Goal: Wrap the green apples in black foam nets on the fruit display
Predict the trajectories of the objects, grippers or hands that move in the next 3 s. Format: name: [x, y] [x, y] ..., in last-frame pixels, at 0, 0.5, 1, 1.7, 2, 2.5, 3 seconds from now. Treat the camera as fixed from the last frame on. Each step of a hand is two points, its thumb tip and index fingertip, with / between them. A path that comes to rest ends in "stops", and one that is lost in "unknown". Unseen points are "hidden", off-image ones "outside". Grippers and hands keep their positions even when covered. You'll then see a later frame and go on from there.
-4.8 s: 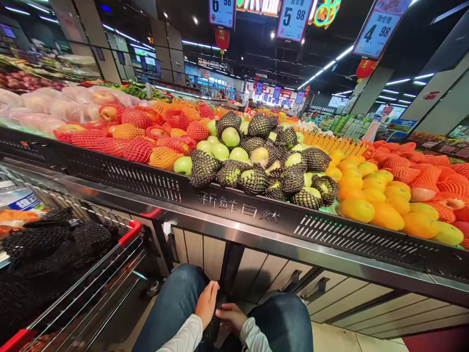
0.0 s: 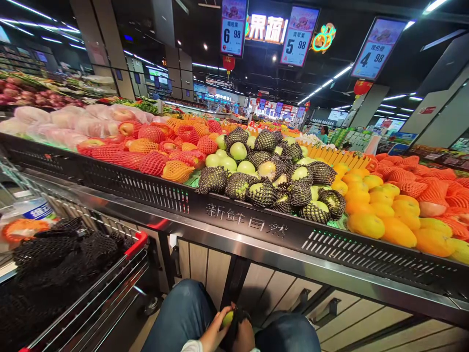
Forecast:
green apple: [228, 319] [226, 315] [220, 304] [230, 322] [237, 315] [237, 317] [233, 316]
black foam net: [235, 327] [233, 326] [219, 307] [226, 324] [232, 314] [231, 317] [228, 316]
left hand: [234, 324]/[234, 309] [234, 318]/[234, 309] [215, 295]/[223, 305] [229, 306]/[230, 308] [229, 302]/[227, 312] [228, 302]/[218, 307] unknown
right hand: [227, 327]/[226, 309] [231, 325]/[228, 315] [231, 318]/[228, 309] [228, 336]/[232, 305] [233, 323]/[244, 302] [234, 325]/[244, 303] [228, 325]/[237, 301]

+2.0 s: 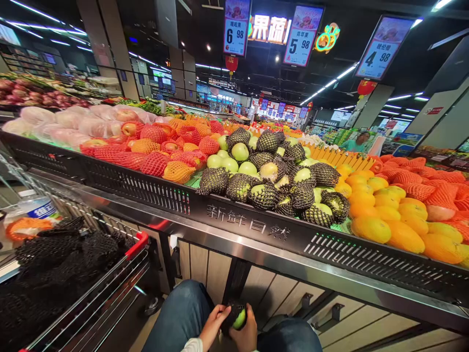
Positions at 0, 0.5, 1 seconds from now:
left hand: [229, 305]/[227, 315] [228, 305]/[218, 310] unknown

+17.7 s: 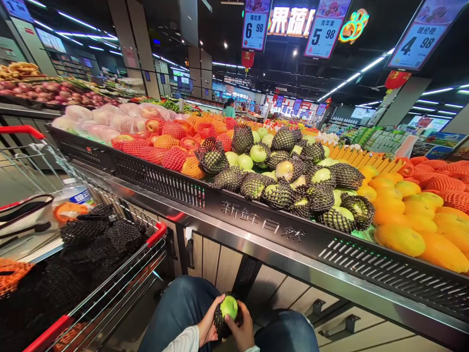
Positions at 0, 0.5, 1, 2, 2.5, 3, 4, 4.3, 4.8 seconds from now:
green apple: [229, 309] [227, 308] [229, 316] stops
right hand: [228, 315]/[233, 302] [222, 332]/[233, 298] [244, 303]/[234, 306] [220, 340]/[233, 301] [229, 339]/[236, 300] [235, 335]/[239, 299] stops

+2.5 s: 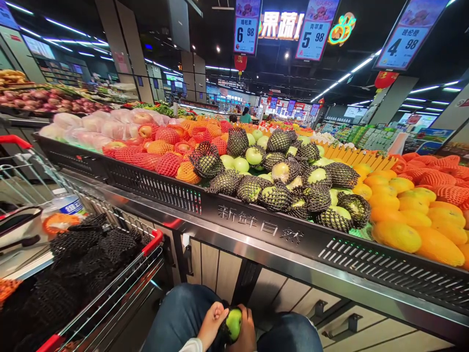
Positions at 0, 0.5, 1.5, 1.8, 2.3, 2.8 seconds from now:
green apple: [233, 324] [235, 321] [233, 323] [231, 325] [234, 323] [244, 314]
black foam net: [224, 330] [226, 330] [226, 329] [224, 330] [226, 329] [235, 321]
left hand: [229, 308]/[222, 314] [233, 312]/[224, 320] [230, 314]/[224, 319] [221, 318]/[224, 314] [227, 313]/[224, 321] [236, 312]/[228, 319]
right hand: [231, 347]/[237, 306] [238, 342]/[240, 304] [239, 347]/[237, 305] [237, 348]/[236, 307] [237, 345]/[239, 306] [237, 327]/[251, 303]

